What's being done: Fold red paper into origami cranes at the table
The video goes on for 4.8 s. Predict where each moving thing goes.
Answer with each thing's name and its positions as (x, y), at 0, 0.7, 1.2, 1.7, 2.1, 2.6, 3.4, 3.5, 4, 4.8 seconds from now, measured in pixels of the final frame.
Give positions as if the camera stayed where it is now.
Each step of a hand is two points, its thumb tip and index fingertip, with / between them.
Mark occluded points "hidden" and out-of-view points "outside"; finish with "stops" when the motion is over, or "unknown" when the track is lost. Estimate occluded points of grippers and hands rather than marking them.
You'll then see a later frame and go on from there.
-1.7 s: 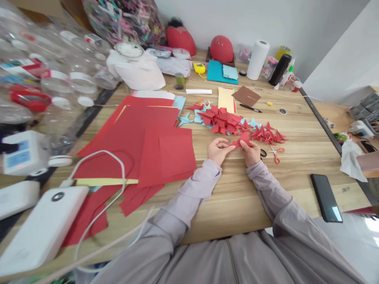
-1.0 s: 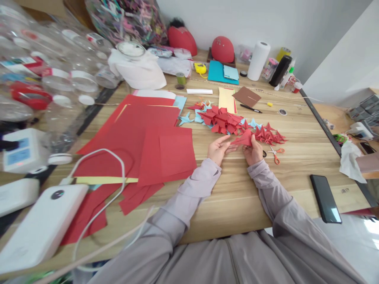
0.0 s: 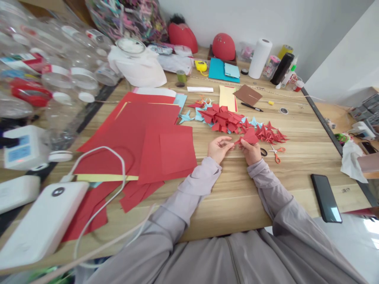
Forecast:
small folded red paper: (249, 138) (251, 137) (239, 140) (220, 137) (225, 141) (225, 145) (225, 144) (225, 144) (226, 148) (227, 156)
left hand: (235, 144)/(231, 139) (234, 143)/(232, 138) (243, 151)/(239, 140) (229, 138)/(226, 136) (234, 143)/(231, 141) (233, 150)/(232, 148) (235, 148)/(233, 143) (235, 147)/(233, 143) (235, 150)/(234, 148) (236, 157)/(236, 153)
right hand: (241, 140)/(243, 141) (244, 139)/(245, 140) (238, 143)/(239, 140) (235, 148)/(235, 141) (235, 144)/(237, 144) (234, 150)/(238, 149) (235, 148)/(238, 146) (236, 147)/(239, 146) (236, 149)/(237, 148) (235, 152)/(235, 152)

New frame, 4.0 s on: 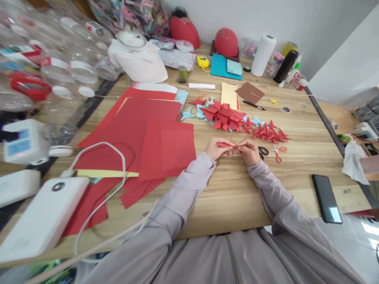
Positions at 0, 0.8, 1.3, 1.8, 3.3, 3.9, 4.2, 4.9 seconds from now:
small folded red paper: (227, 146) (228, 155) (233, 148) (229, 146) stops
left hand: (236, 148)/(235, 147) (237, 156)/(237, 152) (236, 152)/(235, 148) (235, 148)/(236, 144) (236, 147)/(234, 147) (236, 149)/(233, 138) (236, 146)/(233, 140) (235, 142)/(232, 142)

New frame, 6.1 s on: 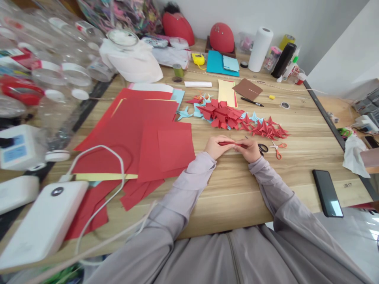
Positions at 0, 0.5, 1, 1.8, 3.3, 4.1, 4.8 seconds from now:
small folded red paper: (229, 144) (230, 142) (231, 150) (228, 152) (228, 153) (227, 153) (226, 156)

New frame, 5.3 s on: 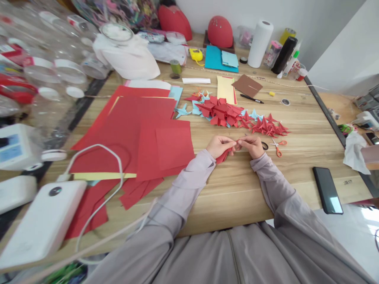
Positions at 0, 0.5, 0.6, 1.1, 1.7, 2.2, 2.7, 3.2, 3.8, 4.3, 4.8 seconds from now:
small folded red paper: (224, 155) (224, 155) (227, 150) (234, 144) (229, 150) (222, 162) (225, 161) (226, 162) (225, 161) (225, 160) (221, 160)
left hand: (239, 144)/(236, 147) (238, 143)/(236, 147) (236, 142)/(235, 147) (232, 144)/(232, 145) (226, 155)/(227, 155) (226, 163)/(228, 164) (224, 162)/(224, 165) (224, 163)/(222, 167) (222, 164)/(220, 165) (221, 163)/(221, 164) (222, 162)/(223, 162)
right hand: (238, 142)/(236, 144) (240, 139)/(237, 142) (239, 141)/(236, 138) (234, 145)/(231, 144) (230, 153)/(228, 153) (227, 163)/(227, 161) (226, 161)/(226, 163) (227, 163)/(226, 164) (226, 162)/(224, 163) (227, 162)/(225, 160) (229, 159)/(227, 160)

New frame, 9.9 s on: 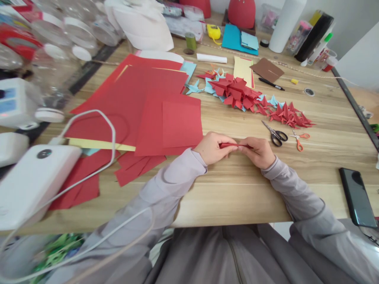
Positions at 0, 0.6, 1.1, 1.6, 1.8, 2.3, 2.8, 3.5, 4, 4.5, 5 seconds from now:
small folded red paper: (231, 145) (231, 145) (231, 143) (232, 143) (231, 143) (232, 142) (238, 141) (233, 136) (236, 134) (234, 136) (233, 143)
left hand: (237, 148)/(238, 149) (237, 148)/(237, 154) (239, 146)/(239, 146) (239, 146)/(238, 146) (240, 145)/(239, 146) (241, 145)/(238, 146) (241, 140)/(240, 142) (234, 127)/(234, 139) (238, 132)/(237, 134) (235, 138)/(238, 129) (240, 148)/(240, 140)
right hand: (238, 148)/(237, 151) (239, 148)/(237, 153) (240, 146)/(237, 147) (240, 147)/(237, 147) (240, 148)/(238, 148) (240, 147)/(238, 149) (241, 145)/(240, 147) (242, 141)/(244, 143) (242, 139)/(244, 142) (243, 140)/(242, 146) (243, 142)/(242, 147)

